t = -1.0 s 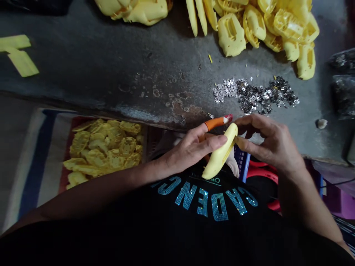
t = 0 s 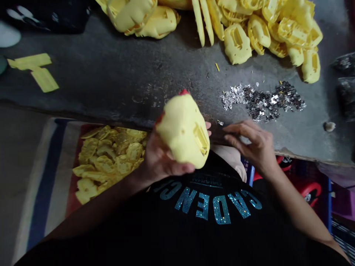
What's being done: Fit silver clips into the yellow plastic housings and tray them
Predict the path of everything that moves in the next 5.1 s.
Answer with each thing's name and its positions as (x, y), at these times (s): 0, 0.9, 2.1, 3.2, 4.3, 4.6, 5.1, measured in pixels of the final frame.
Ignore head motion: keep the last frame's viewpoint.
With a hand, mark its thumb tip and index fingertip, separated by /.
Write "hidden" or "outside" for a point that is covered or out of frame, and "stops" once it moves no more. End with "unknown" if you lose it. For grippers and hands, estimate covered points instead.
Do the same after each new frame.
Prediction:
yellow plastic housing: (219, 148) (193, 132) (223, 151) (225, 149) (234, 154) stops
small silver clip: hidden (219, 121) (233, 138) (230, 136) (239, 144) stops
right hand: (220, 139)/(218, 136) (224, 121)/(222, 123) (237, 137)/(239, 138) (241, 144)/(232, 137) (241, 145)/(244, 149) stops

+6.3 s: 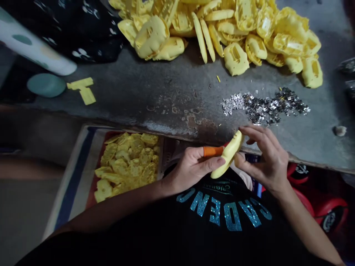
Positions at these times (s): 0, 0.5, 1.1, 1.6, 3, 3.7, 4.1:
yellow plastic housing: (228, 154) (220, 158) (211, 128) (214, 129) (225, 148) (226, 147) (222, 147)
small silver clip: hidden hidden hidden (250, 121) (234, 140) (233, 141) (230, 137)
left hand: (228, 160)/(231, 154) (217, 157)/(223, 139) (205, 122)/(214, 116) (208, 122)/(218, 120) (220, 131)/(237, 135) (219, 135)/(234, 131) (211, 131)/(232, 135)
right hand: (232, 153)/(237, 131) (235, 153)/(238, 134) (271, 128)/(268, 126) (250, 123)/(248, 118) (239, 144)/(232, 142) (242, 142)/(242, 134) (242, 144)/(230, 142)

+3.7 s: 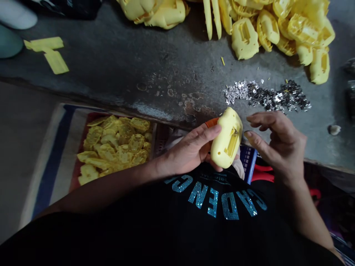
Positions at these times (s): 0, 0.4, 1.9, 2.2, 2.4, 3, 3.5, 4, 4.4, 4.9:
yellow plastic housing: (245, 39) (245, 39) (239, 35) (235, 50) (228, 106) (226, 120) (226, 128) (229, 130) (240, 136) (230, 146)
small silver clip: hidden hidden hidden hidden hidden hidden hidden (289, 124) (266, 129) (249, 125)
left hand: (223, 123)/(236, 122) (215, 119)/(234, 125) unknown
right hand: (244, 133)/(246, 125) (243, 136)/(233, 133) (244, 33)/(245, 30) (245, 62)/(242, 67) (261, 121)/(261, 116) (313, 125)/(311, 125) (292, 129)/(290, 132) (292, 128)/(290, 126) (270, 135)/(273, 131) (252, 132)/(250, 129)

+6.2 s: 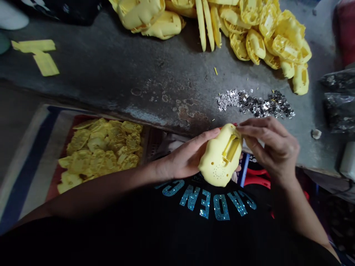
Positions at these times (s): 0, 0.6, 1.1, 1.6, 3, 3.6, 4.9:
yellow plastic housing: (221, 155) (219, 153) (216, 159) (184, 121) (208, 128) (214, 137) (219, 142)
small silver clip: hidden hidden hidden hidden hidden (237, 135) (229, 134)
left hand: (225, 126)/(241, 136) (227, 144)/(230, 127) (207, 144)/(218, 141) (189, 153)/(192, 105) (198, 119)/(214, 117) (208, 122)/(224, 132) (213, 125)/(234, 130)
right hand: (243, 135)/(236, 130) (228, 140)/(232, 132) (223, 146)/(227, 138) (231, 137)/(229, 136) (243, 127)/(237, 129) (237, 139)/(237, 136) (235, 142)/(227, 140)

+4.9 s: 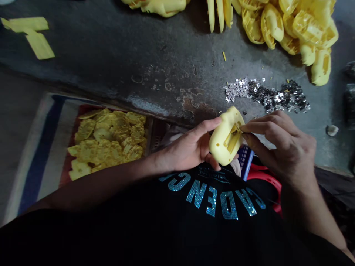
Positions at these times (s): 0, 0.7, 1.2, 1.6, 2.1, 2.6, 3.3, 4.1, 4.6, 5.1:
yellow plastic housing: (227, 136) (235, 139) (215, 116) (195, 105) (201, 108) (217, 126) (226, 144) (225, 142) (225, 145) (229, 147)
small silver clip: hidden hidden hidden hidden (232, 113) (237, 115) (237, 133) (234, 132) (237, 135) (241, 137)
left hand: (221, 117)/(243, 123) (224, 149)/(231, 137) (207, 112)/(218, 98) (180, 95)/(202, 92) (194, 101)/(207, 99) (210, 112)/(227, 117) (219, 126)/(239, 133) (220, 128)/(241, 130) (219, 130)/(242, 135) (223, 130)/(244, 135)
right hand: (245, 136)/(236, 134) (237, 139)/(254, 116) (254, 117)/(253, 115) (234, 106)/(232, 106) (234, 111)/(233, 112) (244, 114)/(241, 115) (241, 134)/(236, 134) (247, 135)/(239, 134) (245, 143)/(235, 137) (250, 145)/(241, 142)

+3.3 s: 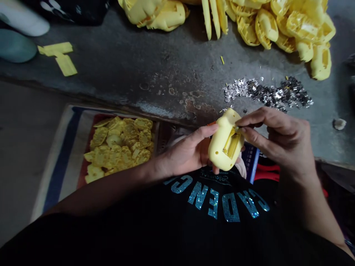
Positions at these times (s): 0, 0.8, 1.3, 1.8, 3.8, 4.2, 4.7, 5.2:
yellow plastic housing: (267, 26) (267, 26) (267, 26) (267, 26) (287, 26) (209, 146) (204, 141) (212, 147)
left hand: (218, 122)/(239, 129) (219, 124)/(241, 126) (218, 125)/(242, 131) (221, 125)/(244, 130) (165, 120)/(175, 117) (217, 116)/(232, 140) (205, 139)/(215, 116) (205, 133)/(227, 140)
right hand: (240, 129)/(235, 129) (246, 129)/(238, 128) (245, 138)/(234, 132) (250, 140)/(239, 136) (283, 23)/(284, 34) (238, 168)/(230, 168) (261, 116)/(257, 117) (277, 115)/(275, 118)

